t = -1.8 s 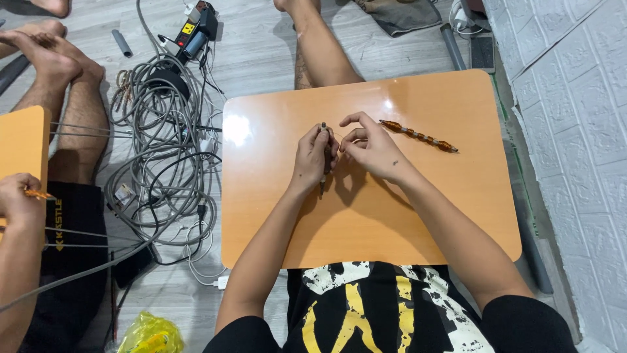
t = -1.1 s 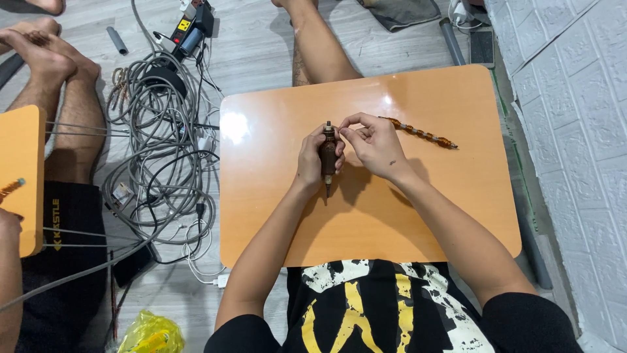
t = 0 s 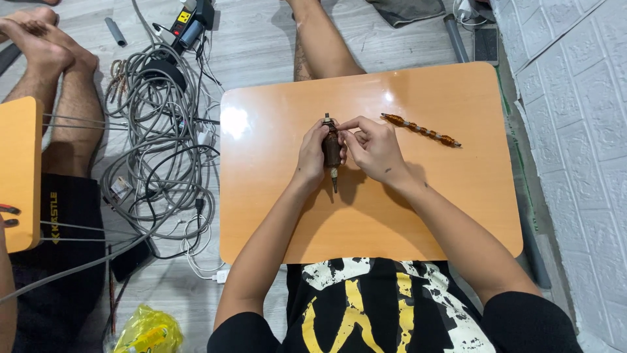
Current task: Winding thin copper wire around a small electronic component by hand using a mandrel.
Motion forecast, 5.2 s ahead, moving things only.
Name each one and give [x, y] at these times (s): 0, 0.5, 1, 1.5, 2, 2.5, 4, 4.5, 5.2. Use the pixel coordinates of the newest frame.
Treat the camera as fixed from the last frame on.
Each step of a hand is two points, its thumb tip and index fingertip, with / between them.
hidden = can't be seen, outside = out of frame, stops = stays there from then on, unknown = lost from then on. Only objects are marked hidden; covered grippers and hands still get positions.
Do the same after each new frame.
thin copper wire: [341, 128] [340, 128] [341, 128] [354, 125] [353, 125] [353, 125] [350, 132] [350, 132] [343, 140]
right hand: [344, 134]/[335, 131] [346, 133]/[335, 129] [345, 134]/[336, 129] [340, 142]/[334, 141] [340, 143]/[336, 141] [337, 145]/[332, 141] [345, 146]/[338, 145] stops

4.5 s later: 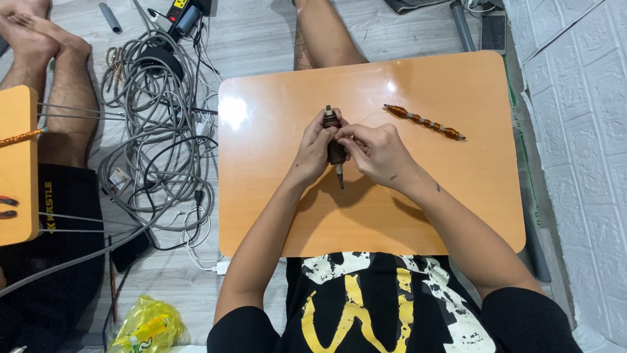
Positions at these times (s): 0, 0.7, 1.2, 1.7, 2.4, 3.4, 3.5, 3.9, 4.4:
left hand: [334, 126]/[339, 116] [332, 128]/[338, 117] [334, 131]/[343, 120] [336, 131]/[345, 120] [333, 122]/[340, 119] [337, 126]/[341, 113] [337, 127]/[341, 113] [335, 127]/[341, 115] [345, 131]/[354, 120]
right hand: [345, 138]/[338, 138] [350, 138]/[342, 138] [353, 134]/[348, 133] [351, 135]/[342, 132] [347, 142]/[340, 139] [348, 142]/[339, 141] [349, 142]/[340, 138] [350, 142]/[340, 138] [349, 130]/[351, 121]

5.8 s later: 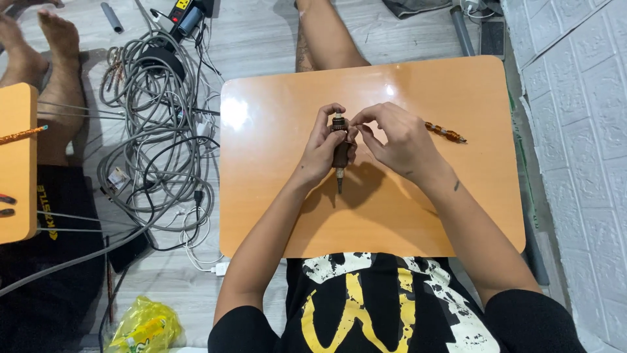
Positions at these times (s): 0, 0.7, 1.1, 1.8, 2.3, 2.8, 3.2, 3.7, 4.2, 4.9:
dark brown motor armature: [340, 151] [338, 170] [338, 173] [342, 172] [344, 173] [344, 173] [346, 174] [346, 174] [348, 174] [360, 172]
thin copper wire: [354, 125] [364, 151] [370, 152] [378, 151] [379, 151] [377, 155] [379, 150] [378, 148] [379, 150] [376, 125]
left hand: [341, 132]/[342, 109] [344, 159]/[366, 139] [347, 161]/[365, 159] [350, 159]/[374, 160] [350, 159]/[376, 159] [354, 161]/[376, 155] [353, 162]/[375, 151] [353, 162]/[373, 156] [354, 163]/[378, 154] [362, 159]/[359, 142]
right hand: [362, 123]/[359, 122] [358, 160]/[358, 144] [359, 169]/[360, 148] [367, 167]/[360, 134] [367, 167]/[359, 131] [360, 173]/[356, 137] [365, 169]/[365, 126] [365, 171]/[363, 121] [364, 174]/[358, 126] [373, 151]/[384, 131]

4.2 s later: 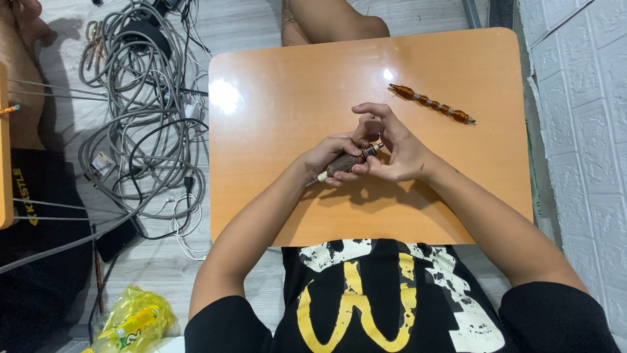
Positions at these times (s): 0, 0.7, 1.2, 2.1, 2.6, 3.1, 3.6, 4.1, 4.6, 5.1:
dark brown motor armature: [345, 162] [358, 159] [359, 148] [352, 142] [352, 142] [351, 143] [346, 146] [349, 150] [351, 152] [355, 156]
thin copper wire: [379, 135] [376, 109] [374, 110] [371, 109] [370, 109] [371, 113] [371, 115] [374, 110] stops
left hand: [351, 150]/[377, 140] [361, 145]/[357, 127] [357, 133]/[358, 104] [348, 132]/[350, 106] [346, 125]/[351, 105] [351, 126]/[353, 110] [349, 132]/[356, 111] [353, 138]/[365, 115] [356, 139]/[371, 120] [361, 144]/[376, 131]
right hand: [363, 161]/[358, 110] [373, 136]/[385, 114] [373, 133]/[374, 131] [368, 136]/[357, 135] [368, 137]/[359, 136] [366, 145]/[361, 144] [369, 137]/[367, 136] [375, 127]/[372, 125] stops

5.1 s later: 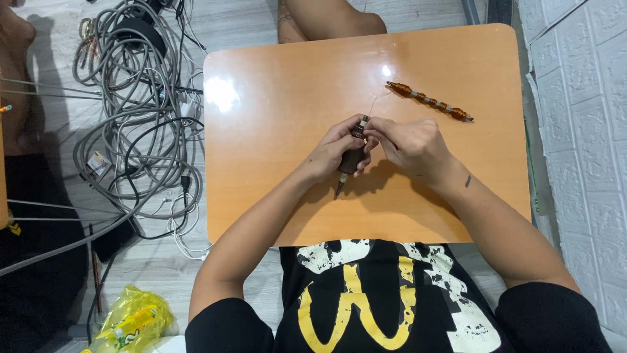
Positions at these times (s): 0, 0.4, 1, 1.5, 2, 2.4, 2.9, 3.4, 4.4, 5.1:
dark brown motor armature: [353, 154] [353, 157] [353, 158] [352, 157] [352, 157] [352, 157] [354, 160] [346, 149] [339, 137] [340, 138]
thin copper wire: [372, 105] [371, 105] [371, 107] [370, 107] [371, 106] [373, 110] [376, 111] [374, 118] stops
left hand: [359, 142]/[374, 128] [362, 143]/[377, 130] [360, 144]/[378, 125] [358, 143]/[374, 128] [359, 146]/[375, 126] [358, 145]/[366, 112] [360, 150]/[376, 117] [348, 131]/[359, 108] [341, 118]/[347, 104] [340, 121]/[347, 108]
right hand: [371, 125]/[365, 124] [372, 129]/[363, 129] [373, 117]/[371, 115] [372, 117]/[369, 118] [374, 116]/[370, 117] [379, 112]/[377, 111] [383, 104]/[381, 106] [382, 106]/[379, 104] [365, 142]/[349, 134] [357, 142]/[352, 139]

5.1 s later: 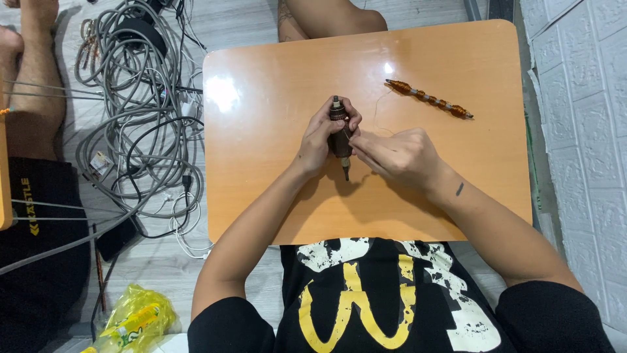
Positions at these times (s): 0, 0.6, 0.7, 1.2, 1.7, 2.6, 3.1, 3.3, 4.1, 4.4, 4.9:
dark brown motor armature: [341, 137] [344, 141] [348, 143] [349, 145] [350, 146] [349, 148] [337, 152] [342, 157] [342, 157] [343, 156] [347, 159]
thin copper wire: [375, 121] [365, 107] [368, 108] [369, 106] [370, 106] [369, 105] [366, 110] [364, 122] [365, 122] stops
left hand: [340, 120]/[347, 107] [345, 128]/[355, 114] [353, 131]/[363, 120] [354, 134]/[364, 120] [355, 137]/[365, 125] [352, 131]/[363, 117] [343, 130]/[358, 107] [352, 136]/[367, 114] [351, 139]/[367, 114] [351, 141]/[368, 115] [353, 145]/[364, 103]
right hand: [357, 141]/[352, 138] [361, 144]/[361, 137] [364, 131]/[363, 133] [366, 128]/[361, 129] [367, 126]/[358, 127] [371, 120]/[361, 116] [376, 123]/[344, 119] [364, 125]/[337, 121] [362, 125]/[351, 125] [361, 130]/[351, 124] [365, 134]/[359, 128]

